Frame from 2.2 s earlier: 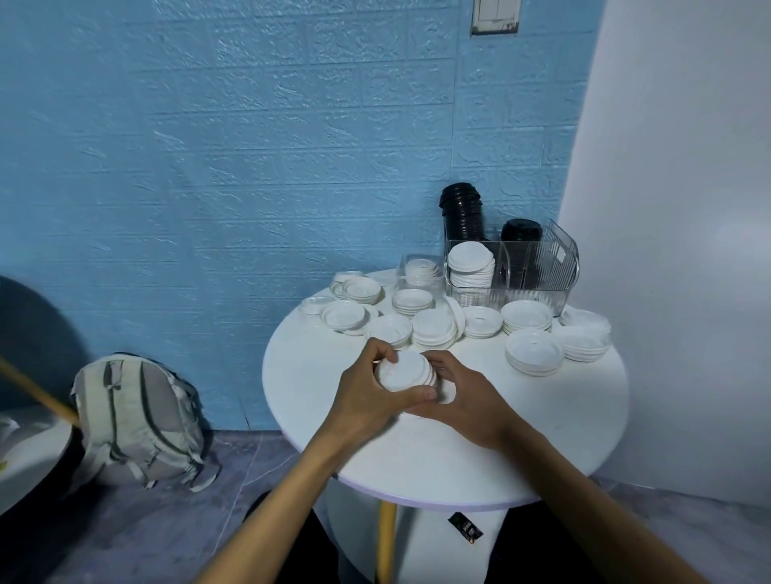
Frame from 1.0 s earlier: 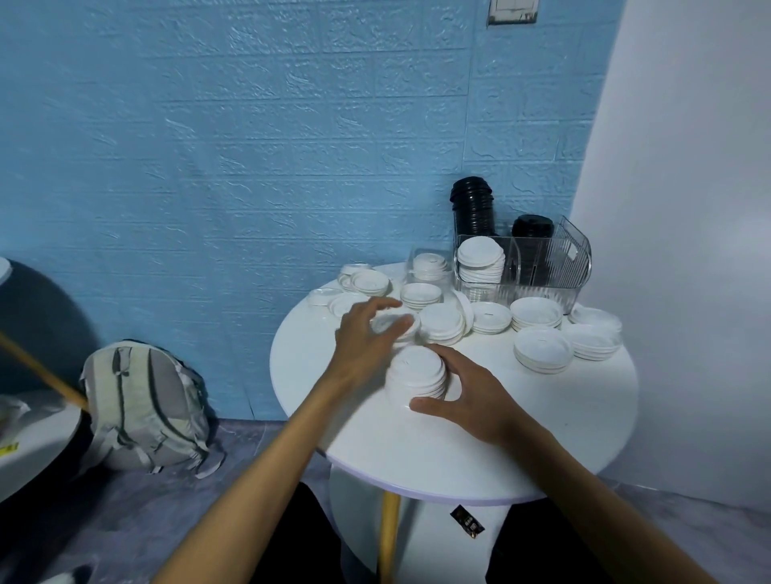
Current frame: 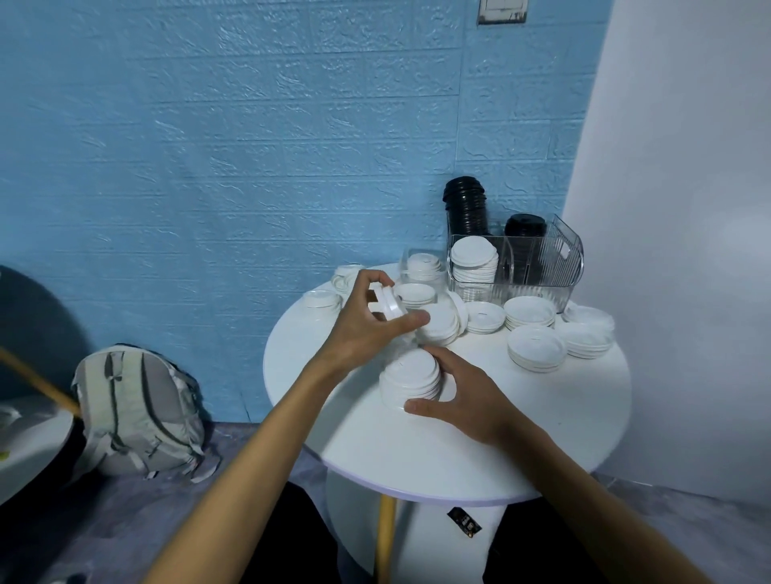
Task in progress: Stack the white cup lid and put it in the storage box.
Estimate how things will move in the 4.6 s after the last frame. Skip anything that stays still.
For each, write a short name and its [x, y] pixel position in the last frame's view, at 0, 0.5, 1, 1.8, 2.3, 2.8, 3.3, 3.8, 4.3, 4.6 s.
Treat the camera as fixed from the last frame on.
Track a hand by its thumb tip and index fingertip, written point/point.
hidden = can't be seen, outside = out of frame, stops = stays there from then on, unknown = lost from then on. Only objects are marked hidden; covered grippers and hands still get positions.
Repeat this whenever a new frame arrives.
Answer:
few nested white cup lids: [387, 302] [408, 362] [409, 365] hidden hidden hidden hidden hidden hidden hidden
white cup lid: hidden hidden [393, 332] [393, 332] [398, 332] [382, 315] [412, 365] [409, 366] [410, 365] hidden
left hand: [425, 318]/[393, 289] [439, 388]/[407, 342] [437, 374]/[418, 346] [413, 328]/[408, 318] [412, 347]/[404, 335] [397, 327]/[383, 305] [428, 383]/[427, 350] [426, 381]/[427, 353] [425, 388]/[425, 361] [437, 315]/[424, 310]
right hand: [405, 404]/[415, 350] [404, 408]/[415, 348] [402, 406]/[418, 337] [403, 407]/[414, 348] [405, 408]/[414, 351] [404, 410]/[416, 352] [408, 408]/[411, 354] [402, 410]/[421, 335] [401, 409]/[417, 339] [402, 407]/[418, 343]

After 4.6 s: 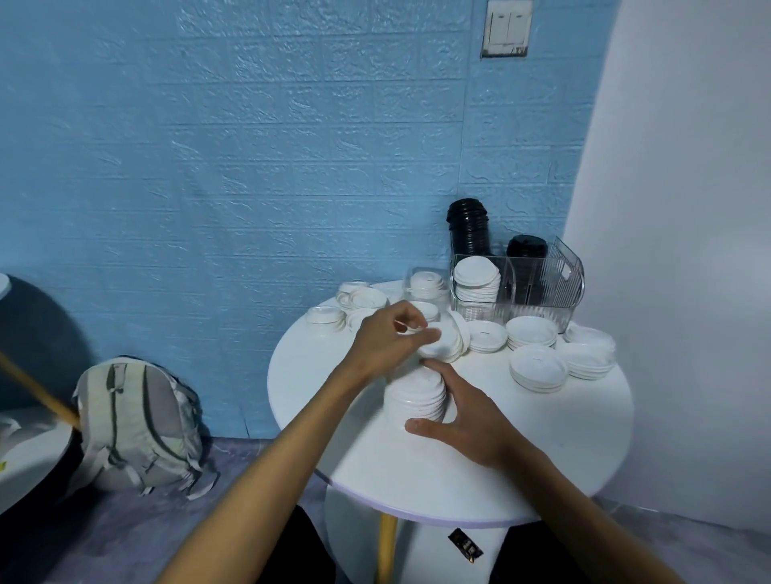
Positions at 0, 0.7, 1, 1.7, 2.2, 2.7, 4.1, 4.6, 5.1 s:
few nested white cup lids: [461, 331] [435, 311] [412, 360] [416, 381] [416, 379] hidden hidden hidden hidden
short stack of white cup lids: [441, 342] [441, 342] [441, 342] [441, 342] [441, 342] [435, 341] [387, 337] [380, 347] [411, 355]
left hand: [439, 334]/[427, 329] [454, 325]/[428, 303] [429, 382]/[404, 352] [431, 405]/[422, 371] [427, 397]/[424, 374] [438, 365]/[433, 332] [395, 358]/[390, 322] [387, 367]/[382, 333] [415, 378]/[414, 339]

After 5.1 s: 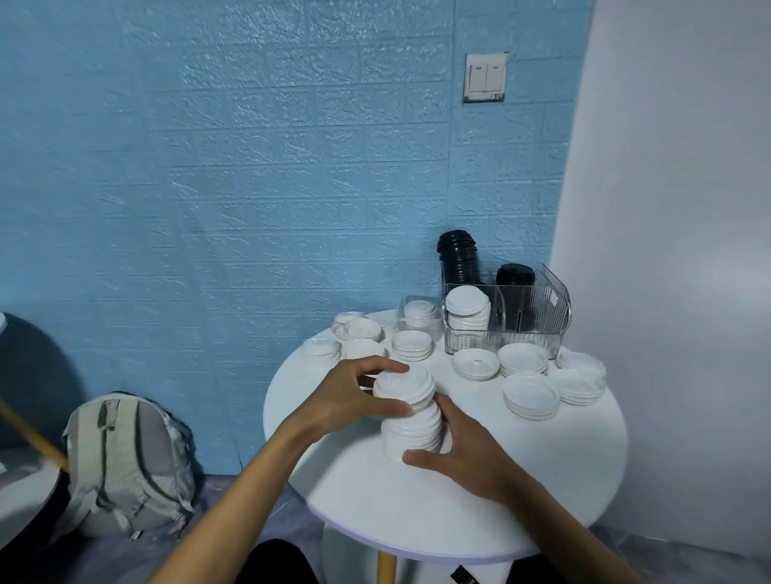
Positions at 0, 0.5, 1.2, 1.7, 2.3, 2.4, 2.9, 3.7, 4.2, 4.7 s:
short stack of white cup lids: [404, 388] [405, 392] [377, 384] [379, 396] [379, 396] [379, 396] [379, 396] [382, 394] [380, 371] [413, 406]
white cup lid: hidden hidden [376, 378] [379, 356] [407, 408] [408, 409] hidden hidden hidden hidden
left hand: [409, 410]/[407, 370] [411, 416]/[411, 373] [385, 413]/[378, 372] [393, 378]/[384, 337] [426, 440]/[420, 394] [428, 433]/[420, 394] [404, 398]/[404, 362] [383, 425]/[389, 370] [402, 394]/[375, 355] [434, 432]/[398, 406]

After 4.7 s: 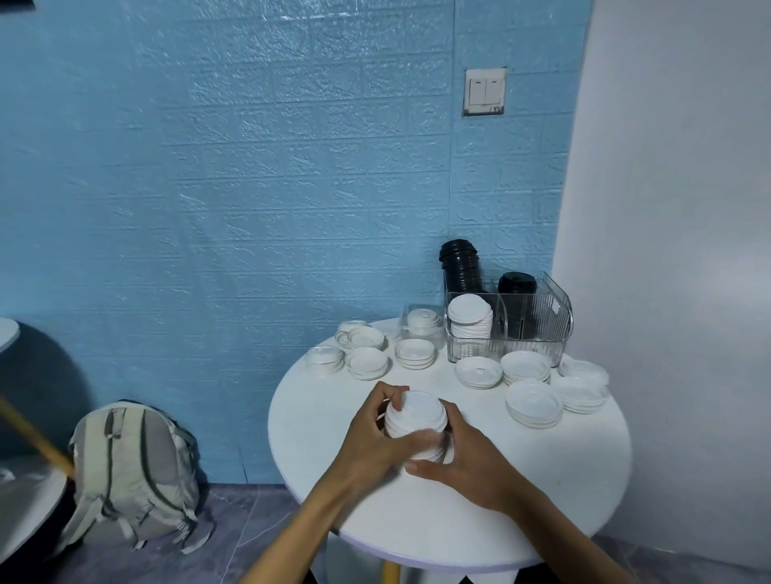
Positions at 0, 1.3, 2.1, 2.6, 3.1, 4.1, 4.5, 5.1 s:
tall stack of white cup lids: [418, 435] [427, 439] [511, 321] [534, 293] [526, 316] [522, 335] stops
left hand: [437, 440]/[401, 414] [411, 408]/[410, 400] [500, 293]/[497, 303] [531, 269]/[526, 274] [510, 267]/[510, 267] [471, 320]/[482, 307] [483, 304]/[484, 289] [398, 348]/[403, 336]
right hand: [405, 466]/[421, 400] [432, 404]/[429, 406] [524, 298]/[510, 312] [540, 280]/[547, 289] [533, 303]/[535, 311] [525, 314]/[528, 322] [536, 280]/[532, 293] [428, 333]/[425, 330]

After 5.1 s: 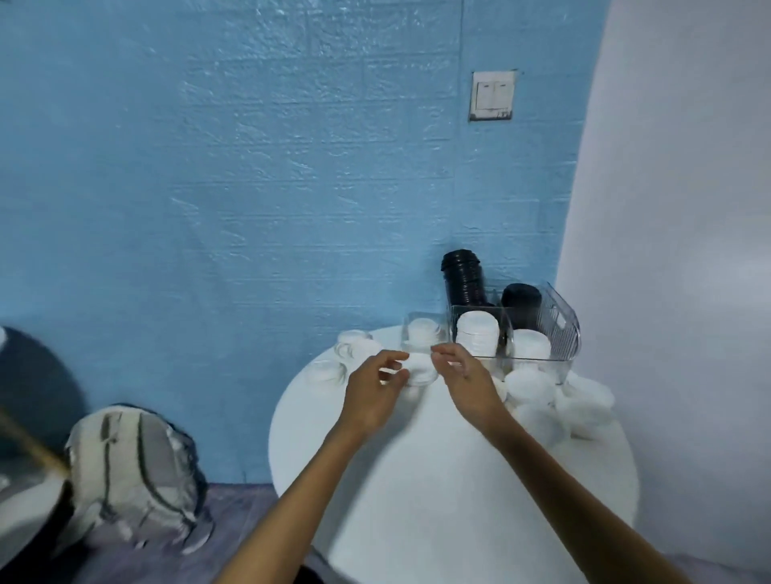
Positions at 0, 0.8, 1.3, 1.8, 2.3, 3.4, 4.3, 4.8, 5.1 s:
small stack of white cup lids: [368, 378] [368, 378] [372, 376] [399, 399] [411, 408] [420, 450] stops
left hand: [403, 373]/[408, 360] [379, 407]/[357, 384] [399, 387]/[363, 358] [418, 422]/[390, 380] [432, 439]/[408, 393] [435, 483]/[409, 440] [351, 374]/[329, 362] [352, 368]/[331, 357] [354, 376]/[335, 367]
right hand: [434, 359]/[431, 354] [414, 409]/[411, 409] [417, 406]/[411, 408] [424, 398]/[421, 398] [408, 419]/[414, 396] [419, 458]/[411, 427] [420, 456]/[414, 425] [415, 458]/[411, 424] [414, 480]/[411, 421]

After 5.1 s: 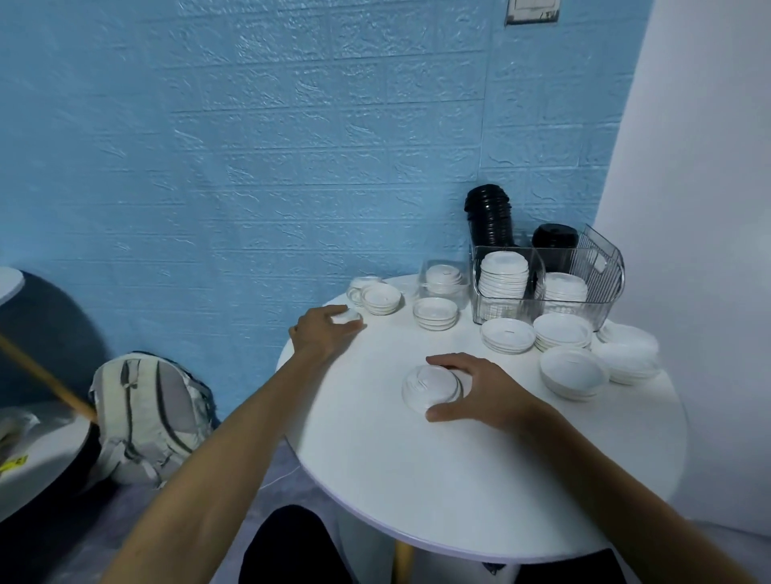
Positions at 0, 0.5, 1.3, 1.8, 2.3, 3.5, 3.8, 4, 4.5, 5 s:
few nested white cup lids: [345, 318] [425, 364] [429, 378] hidden hidden hidden hidden hidden hidden hidden
white cup lid: hidden [350, 327] [350, 327] [350, 327] [387, 333] [427, 375] hidden hidden hidden hidden
few nested white cup lids: [381, 297] [381, 297] [381, 297] [381, 297] [381, 297] [381, 297] [381, 297] [383, 294] [383, 301] [389, 346]
left hand: [365, 317]/[345, 309] [446, 378]/[421, 352] [439, 394]/[442, 383] [377, 333]/[348, 306] [398, 341]/[384, 321] [429, 364]/[433, 364] [401, 311]/[370, 292] [407, 303]/[367, 275] [408, 307]/[373, 282] [412, 374]/[381, 317]
right hand: [428, 420]/[427, 361] [431, 420]/[429, 364] [432, 418]/[432, 375] [420, 415]/[427, 363] [421, 413]/[430, 361] [414, 404]/[418, 351] [415, 401]/[424, 348] stops

